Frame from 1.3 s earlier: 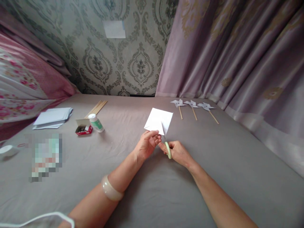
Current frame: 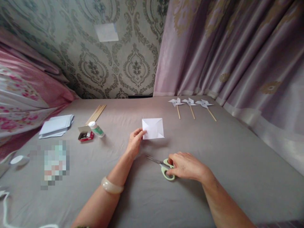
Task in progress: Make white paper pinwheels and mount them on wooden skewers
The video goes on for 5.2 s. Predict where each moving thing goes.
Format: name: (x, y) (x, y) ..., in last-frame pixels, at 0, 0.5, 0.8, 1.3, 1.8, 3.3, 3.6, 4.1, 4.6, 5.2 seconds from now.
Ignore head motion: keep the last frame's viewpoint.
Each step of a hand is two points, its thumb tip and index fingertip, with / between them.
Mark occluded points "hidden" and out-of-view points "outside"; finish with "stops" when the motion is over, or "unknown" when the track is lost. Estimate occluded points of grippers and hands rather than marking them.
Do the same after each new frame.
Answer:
white paper square: (153, 128) (157, 133) (159, 135) (159, 137) stops
green and white glue stick: (97, 130) (97, 130) (97, 130) (97, 130) (97, 130) (97, 128) (100, 126) (136, 127) (153, 136) (171, 128)
left hand: (147, 132)/(148, 131) (150, 134)/(151, 134) (153, 136)/(152, 134) (152, 139)/(151, 134) (119, 128)/(118, 128) (104, 130)/(96, 130) (108, 126)/(102, 128) (142, 130)/(137, 131) (157, 140)/(151, 141) (146, 135)/(148, 136)
right hand: (170, 171)/(172, 170) (167, 137)/(169, 137) (166, 138)/(168, 138) (168, 139)/(168, 139) (167, 141)/(163, 139) (167, 143)/(162, 141) (168, 141)/(164, 140) (170, 136)/(169, 140) (159, 148)/(158, 138) (172, 136)/(171, 132)

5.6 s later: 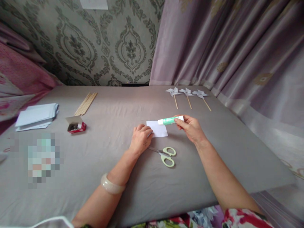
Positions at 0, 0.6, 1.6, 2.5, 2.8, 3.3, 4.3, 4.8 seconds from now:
green and white glue stick: (171, 120) (159, 122) (157, 122) (160, 122) (168, 116) (160, 122) (159, 123) (157, 123)
right hand: (175, 119)/(174, 118) (157, 122)/(157, 116) (155, 126)/(155, 120) (158, 124)/(159, 119) (166, 116)/(168, 113) (158, 125)/(158, 120) stops

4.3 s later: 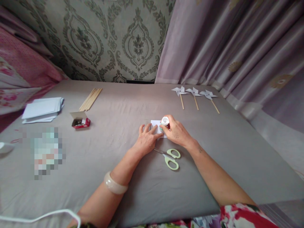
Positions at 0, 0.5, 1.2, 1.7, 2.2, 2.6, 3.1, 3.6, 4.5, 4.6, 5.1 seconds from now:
green and white glue stick: (164, 124) (162, 123) (163, 122) (165, 122) (182, 113) (177, 113) (163, 125) (115, 110) (92, 115) stops
left hand: (155, 138)/(164, 135) (154, 137)/(164, 134) (154, 137)/(164, 134) (154, 137)/(164, 134) (155, 136)/(163, 136) (157, 125)/(155, 121) (164, 129)/(161, 125) (122, 114)/(118, 112) (98, 117)/(95, 118) stops
right hand: (161, 125)/(162, 120) (161, 125)/(162, 119) (161, 124)/(162, 119) (161, 125)/(162, 119) (184, 110)/(185, 112) (177, 116)/(176, 118) (166, 122)/(159, 129) (173, 123)/(171, 125) (177, 127)/(174, 126) (178, 127)/(174, 126) (174, 129)/(171, 128)

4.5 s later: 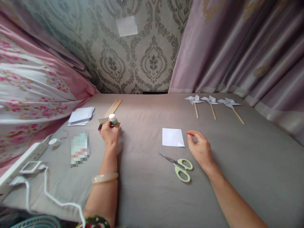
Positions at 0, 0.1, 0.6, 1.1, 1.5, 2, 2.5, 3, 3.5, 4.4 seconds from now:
left hand: (118, 123)/(115, 123) (118, 123)/(115, 124) (119, 123)/(115, 124) (122, 129)/(116, 133) (145, 132)/(142, 136) (170, 146)/(171, 146) (170, 144)/(171, 145) (170, 143)/(171, 144) (171, 141)/(171, 142) (171, 141)/(171, 143)
right hand: (190, 136)/(186, 134) (190, 135)/(186, 134) (187, 138)/(184, 136) (180, 145)/(178, 143) (182, 143)/(180, 145) (183, 143)/(180, 144) (175, 145)/(174, 147) (176, 142)/(175, 139) stops

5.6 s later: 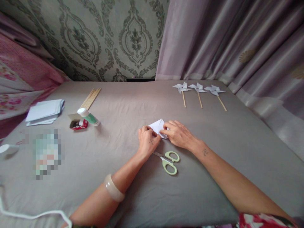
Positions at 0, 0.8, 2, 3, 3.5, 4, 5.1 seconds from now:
left hand: (158, 135)/(158, 137) (157, 136)/(158, 138) (150, 131)/(151, 134) (153, 138)/(154, 135) (156, 134)/(153, 135) (153, 133)/(153, 136) (152, 135)/(152, 138)
right hand: (165, 134)/(162, 135) (163, 133)/(162, 135) (163, 131)/(159, 133) (170, 137)/(168, 137) (161, 139)/(161, 140) (164, 141)/(162, 139) (163, 142)/(161, 144)

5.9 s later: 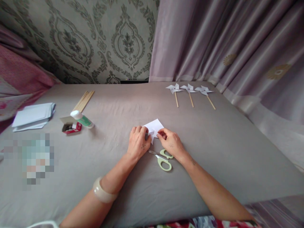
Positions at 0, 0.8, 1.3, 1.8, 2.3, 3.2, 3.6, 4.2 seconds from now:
left hand: (149, 136)/(149, 134) (151, 137)/(154, 135) (151, 137)/(154, 135) (151, 136)/(154, 135) (151, 137)/(155, 134) (151, 138)/(155, 135) (152, 138)/(156, 136) (152, 139)/(153, 140)

